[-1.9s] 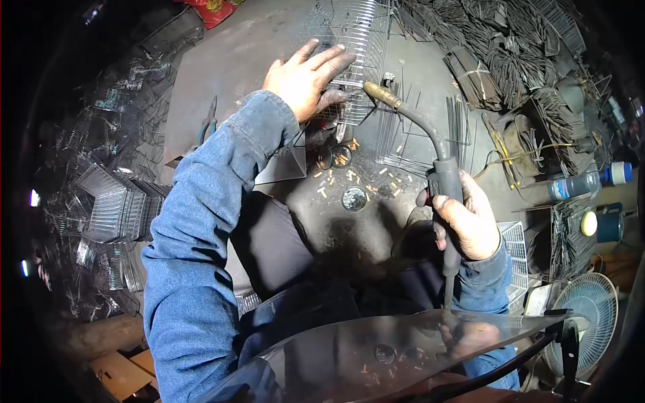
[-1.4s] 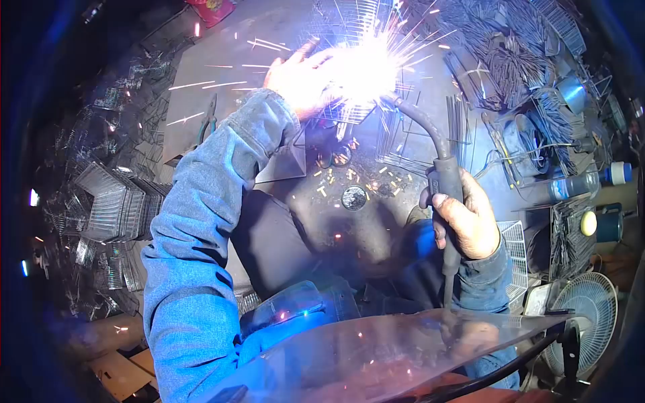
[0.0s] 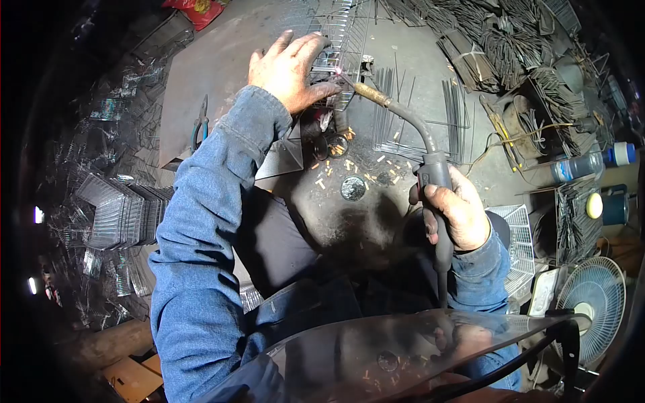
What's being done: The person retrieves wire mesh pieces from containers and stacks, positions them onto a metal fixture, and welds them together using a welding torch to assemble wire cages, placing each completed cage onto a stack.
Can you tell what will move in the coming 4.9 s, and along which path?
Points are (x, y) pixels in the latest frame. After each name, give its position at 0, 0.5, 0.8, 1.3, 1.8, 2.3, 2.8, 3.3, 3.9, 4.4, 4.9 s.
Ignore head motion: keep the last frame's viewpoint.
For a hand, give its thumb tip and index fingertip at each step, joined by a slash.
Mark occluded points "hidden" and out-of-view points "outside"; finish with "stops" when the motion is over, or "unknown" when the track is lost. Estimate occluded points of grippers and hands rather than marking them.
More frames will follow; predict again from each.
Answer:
welding torch: (434, 166) (433, 165) (427, 168) (465, 122) (450, 123) (444, 121) (455, 118) (431, 126) (430, 126) (428, 125) hidden
long wire mesh cage body: (331, 45) (327, 41) (325, 43) (337, 19) (325, 20) (322, 21) (324, 22) (332, 26) (331, 27) (330, 29) (319, 37)
rotating metal rod fixture: (326, 113) (327, 112) (325, 113) (369, 66) (375, 59) (372, 60) (367, 60) (361, 57) (359, 58) (356, 59) (331, 68)
left hand: (330, 90)/(320, 39) (331, 90)/(320, 38) (331, 91)/(319, 38) (355, 75)/(405, 28) (400, 45)/(418, 16) (392, 22)/(399, 15) (385, 40)/outside (382, 41)/(390, 4) (372, 34)/(384, 4) (378, 37)/(387, 3) outside
right hand: (432, 187)/(423, 183) (430, 187)/(418, 176) (413, 198)/(415, 179) (469, 133)/(461, 125) (449, 127)/(448, 125) (445, 126)/(443, 124) (461, 125)/(452, 121) (441, 124)/(430, 120) (439, 125)/(429, 122) (436, 126)/(428, 127) (484, 248)/(486, 231)

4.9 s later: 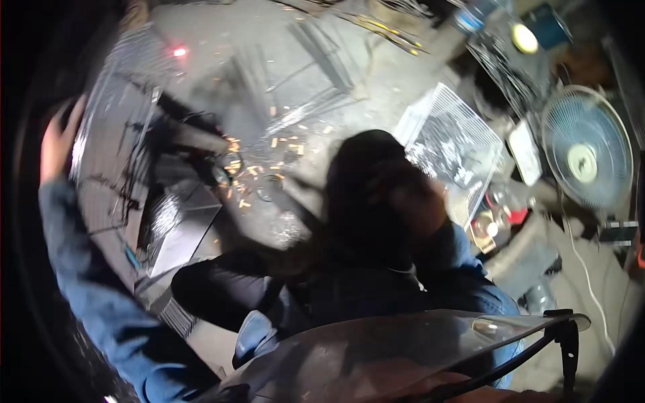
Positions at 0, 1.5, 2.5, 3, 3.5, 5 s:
welding torch: hidden (313, 239) (313, 239) (313, 239) (313, 239) (236, 205)
long wire mesh cage body: (116, 131) (65, 180) (86, 181) (99, 184) (89, 169) (107, 168)
small wire mesh end panel: hidden (250, 106) (124, 199) (132, 195) (136, 189) (136, 209)
rotating metal rod fixture: (136, 151) hidden (149, 209) stops
left hand: (78, 107)/(78, 98) (110, 196)/(75, 161) (97, 215)/(83, 200) (115, 220)/(96, 193) (135, 182)/(101, 147) (128, 203)/(98, 169)
right hand: (387, 195)/(381, 172) (320, 80)/(309, 41) (144, 154)/(144, 147) (156, 158)/(157, 151) (151, 162)/(153, 158) (258, 237)/(243, 214)

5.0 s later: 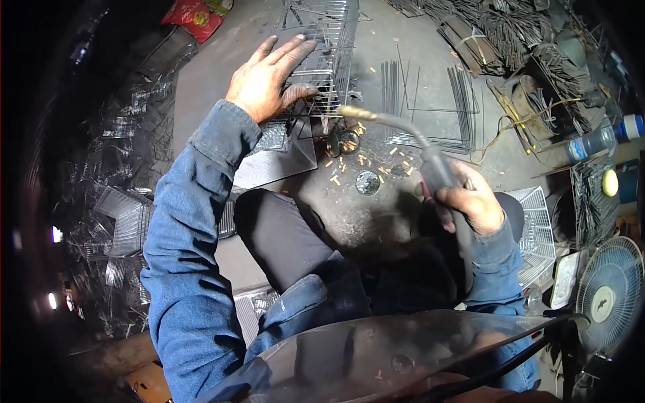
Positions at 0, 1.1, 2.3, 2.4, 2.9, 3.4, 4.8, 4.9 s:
welding torch: (435, 163) (436, 154) (421, 171) (421, 171) (494, 114) (482, 101) (472, 106) (475, 113)
long wire mesh cage body: (321, 50) (318, 46) (321, 64) (321, 63) (341, 39) (341, 13) (343, 26) (340, 26)
small wire mesh end panel: (314, 101) (321, 97) (315, 99) (315, 98) (373, 78) (409, 26) (409, 33) (409, 32)
rotating metal rod fixture: (324, 113) (324, 113) (324, 113) (324, 113) (350, 90) (370, 54) (329, 60) (329, 60)
left hand: (310, 91)/(311, 43) (312, 93)/(307, 52) (312, 94)/(312, 42) (313, 94)/(311, 42) (365, 85)/(353, 36) (372, 41)/(422, 10) (384, 34)/outside (388, 34)/outside
right hand: (445, 193)/(429, 173) (433, 197)/(425, 168) (423, 196)/(408, 184) (422, 195)/(407, 181) (494, 139)/(477, 119) (470, 126)/(467, 115) (459, 133)/(457, 120) (463, 136)/(461, 122)

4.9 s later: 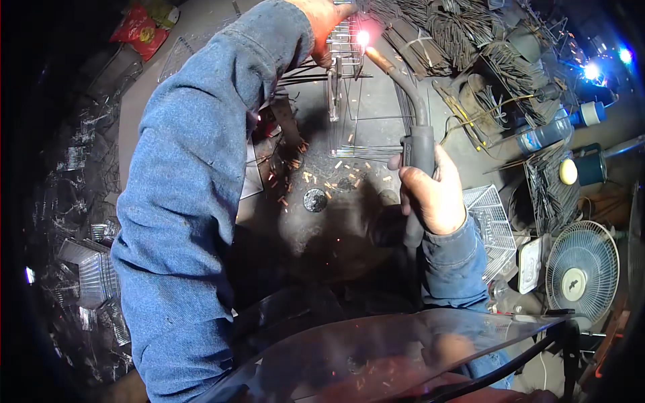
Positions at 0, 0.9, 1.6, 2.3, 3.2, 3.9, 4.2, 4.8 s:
welding torch: (420, 139) (412, 141) (427, 139) hidden (390, 173) (323, 246) (325, 245) (330, 250)
long wire mesh cage body: (272, 50) (233, 45) (260, 46) hidden hidden hidden hidden hidden
small wire mesh end panel: (348, 50) (336, 39) (345, 40) hidden hidden hidden hidden hidden
left hand: (325, 55)/(348, 9) (339, 22)/(339, 17) (321, 54)/(332, 10) unknown

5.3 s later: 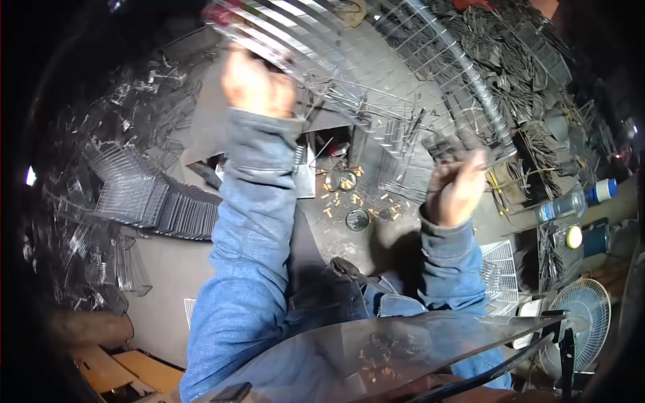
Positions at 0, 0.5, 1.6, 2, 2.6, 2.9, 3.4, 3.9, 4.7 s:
long wire mesh cage body: (378, 65) (381, 61) (365, 67) (365, 67) (365, 67) (365, 67) (365, 67) (365, 67) (373, 78)
small wire mesh end panel: hidden hidden hidden hidden hidden (240, 323) (192, 253) (326, 186) (381, 126)
rotating metal rod fixture: (363, 113) (363, 113) (366, 107) (379, 102) (386, 98) (377, 98) (375, 107) (378, 134) (378, 134)
left hand: (231, 33)/(240, 22) (308, 40)/(303, 49) (335, 108)/(334, 109) (241, 312)/(244, 316) (264, 335)/(264, 338) (255, 339)/(254, 341) (181, 264)/(180, 251) (308, 183)/(316, 181) (385, 127)/(385, 84)
right hand: (475, 152)/(460, 124) (462, 68)/(456, 68) (368, 146)/(374, 133) (404, 132)/(409, 126) (415, 127)/(426, 120) (412, 127)/(412, 123) (414, 136)/(429, 125) (360, 215)/(354, 200) (400, 131)/(401, 128)

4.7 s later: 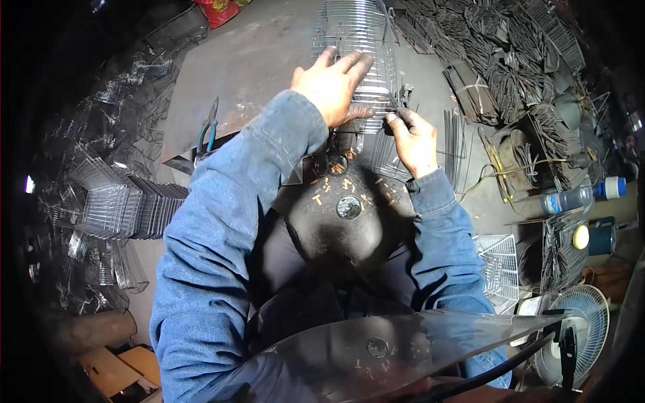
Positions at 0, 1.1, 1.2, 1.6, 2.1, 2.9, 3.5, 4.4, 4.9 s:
welding torch: hidden (340, 259) (328, 252) (406, 206) (452, 189) (455, 191) (457, 191) (481, 190) (457, 190)
small wire mesh end panel: (365, 111) (361, 112) (361, 111) (351, 111) (353, 112) (356, 111) (352, 111) (353, 109) (355, 103)
left hand: (368, 112)/(368, 58) (354, 108)/(360, 60) (354, 108)/(360, 60) (345, 108)/(353, 60) (348, 105)/(354, 61) (350, 106)/(354, 63) (340, 104)/(351, 60) (338, 107)/(351, 57) (344, 103)/(354, 55)
right hand: (390, 117)/(391, 113) (325, 253)/(328, 247) (325, 245)/(327, 245) (405, 236)/(398, 209) (446, 224)/(440, 200) (447, 227)/(439, 202) (447, 226)/(441, 201) (460, 229)/(458, 203) (439, 226)/(432, 205)

